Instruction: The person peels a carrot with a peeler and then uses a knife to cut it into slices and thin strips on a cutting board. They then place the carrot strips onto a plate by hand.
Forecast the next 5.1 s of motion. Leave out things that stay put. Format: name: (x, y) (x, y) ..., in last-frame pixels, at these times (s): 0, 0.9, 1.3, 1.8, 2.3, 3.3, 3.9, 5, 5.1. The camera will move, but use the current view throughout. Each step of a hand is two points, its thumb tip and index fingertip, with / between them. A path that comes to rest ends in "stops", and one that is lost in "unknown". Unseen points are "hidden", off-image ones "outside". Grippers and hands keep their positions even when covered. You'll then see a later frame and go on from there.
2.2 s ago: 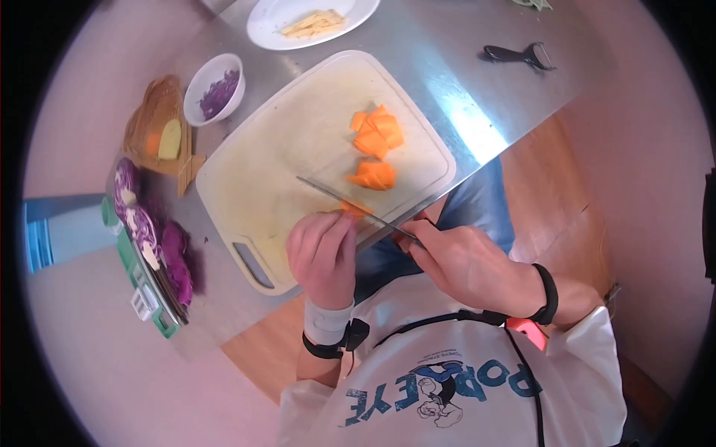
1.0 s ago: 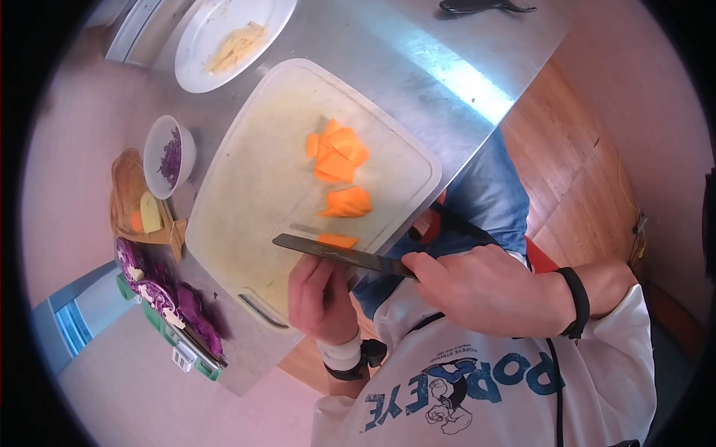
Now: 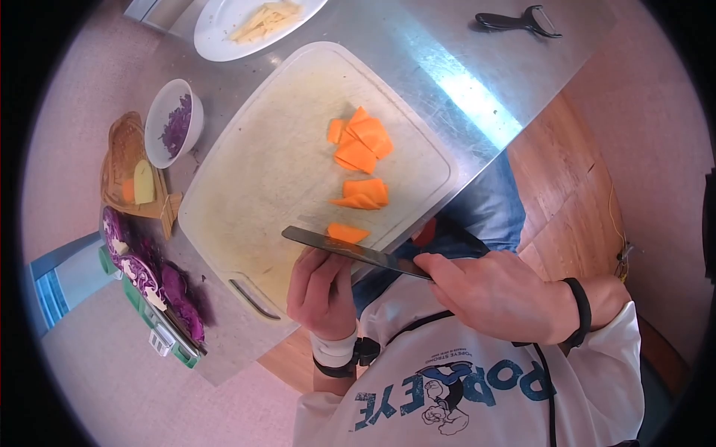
kitchen knife: (352, 251) (343, 244) (332, 237) (331, 235) (346, 219) (346, 200) (341, 233) stops
right hand: (452, 293)/(441, 271) (442, 289)/(414, 255) (433, 283)/(420, 257) (417, 272)/(412, 251) (413, 256)/(429, 245) (423, 250)/(425, 235) (425, 269)/(412, 247) (418, 272)/(414, 256) (415, 272)/(421, 260)

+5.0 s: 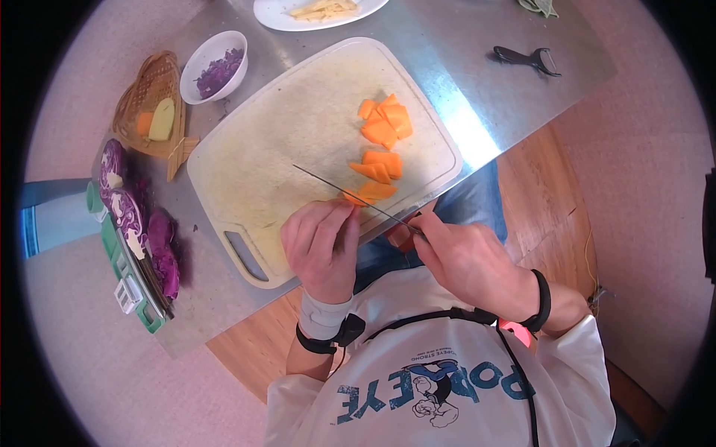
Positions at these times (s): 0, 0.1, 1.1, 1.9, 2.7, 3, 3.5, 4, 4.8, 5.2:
kitchen knife: (354, 197) (355, 197) (365, 194) (358, 204) (347, 212) (347, 213) (351, 214) (353, 210) (350, 213) (346, 213)
left hand: (355, 214)/(349, 205) (355, 214)/(350, 205) (352, 212)/(353, 207) (353, 219)/(353, 213) (347, 227)/(348, 217) stops
right hand: (419, 244)/(418, 228) (417, 243)/(425, 231) (422, 239)/(438, 233) (438, 256)/(440, 242) (423, 263)/(416, 235) stops

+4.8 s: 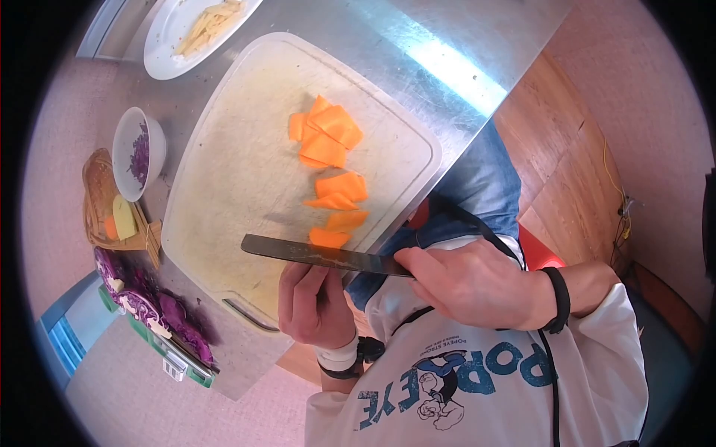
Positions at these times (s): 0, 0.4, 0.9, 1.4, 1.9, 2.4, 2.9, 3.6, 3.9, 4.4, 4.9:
kitchen knife: (324, 256) (321, 256) (318, 255) (309, 246) (318, 226) (329, 244) (330, 246) (329, 243) (326, 241) (317, 241) (315, 222)
right hand: (419, 285)/(408, 259) (421, 285)/(406, 256) (422, 280)/(414, 260) (402, 270)/(400, 260) (408, 257)/(425, 244) (412, 264)/(423, 250) (417, 265)/(419, 253) (418, 267)/(420, 254) (414, 269)/(413, 250) (417, 265)/(412, 252) (412, 247)/(414, 239)

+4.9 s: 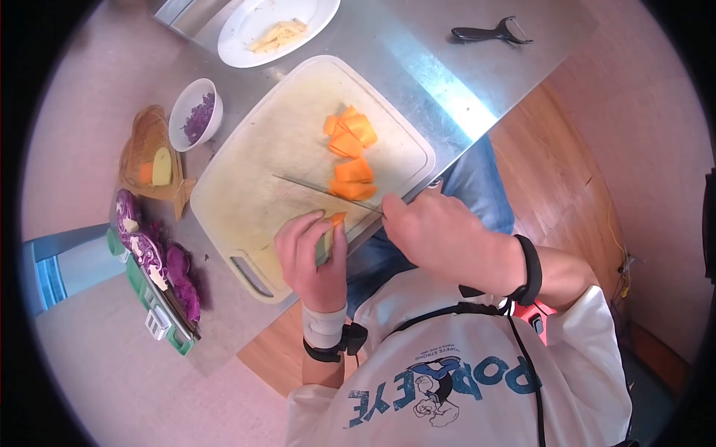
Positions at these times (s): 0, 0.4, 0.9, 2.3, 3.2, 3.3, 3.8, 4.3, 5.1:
kitchen knife: (331, 194) (344, 178) (373, 157) (387, 128) (325, 166) (341, 151) (361, 147) (371, 162) (385, 187)
carrot chunk: (336, 219) (328, 205) (318, 192) hidden hidden hidden hidden hidden hidden
pile of carrot slices: (351, 151) (351, 151) (351, 151) (335, 155) (298, 194) (298, 191) (267, 182) (275, 182) (263, 179)
left hand: (335, 227)/(326, 220) (322, 217)/(315, 209) (348, 205)/(336, 187) (336, 203)/(330, 186) (311, 224)/(302, 211) (319, 217)/(312, 205) (297, 214)/(295, 208) (314, 191)/(309, 171) (306, 195)/(299, 184)
right hand: (403, 230)/(405, 222) (402, 219)/(417, 217) (429, 206)/(437, 199) (436, 178)/(429, 154) (380, 212)/(374, 185) (395, 199)/(387, 174) (411, 186)/(404, 165) (425, 202)/(410, 184) (439, 229)/(423, 203)

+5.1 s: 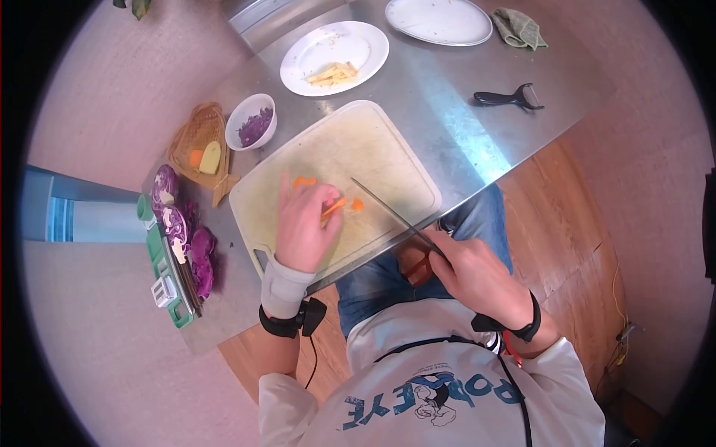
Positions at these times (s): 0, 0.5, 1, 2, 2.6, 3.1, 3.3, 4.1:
kitchen knife: (396, 216) (339, 234) (407, 202) (400, 221) (397, 221) (398, 213) (399, 215) (378, 219)
pile of carrot slices: (302, 190) (299, 213) stops
small stack of carrot slices: (333, 208) (276, 227) (367, 205) (367, 208) (367, 210) (368, 210) (365, 216) (370, 211)
left hand: (333, 211)/(330, 201) (281, 231)/(276, 226) (361, 213)/(361, 200) (369, 222)/(360, 210) (371, 225)/(363, 212) (372, 221)/(365, 205) (367, 228)/(365, 211) (376, 232)/(371, 219)
right hand: (433, 256)/(424, 234) (393, 274)/(385, 254) (440, 249)/(433, 227) (440, 268)/(434, 246) (439, 267)/(431, 243) (442, 265)/(432, 235) (443, 264)/(434, 234) (421, 273)/(413, 243)

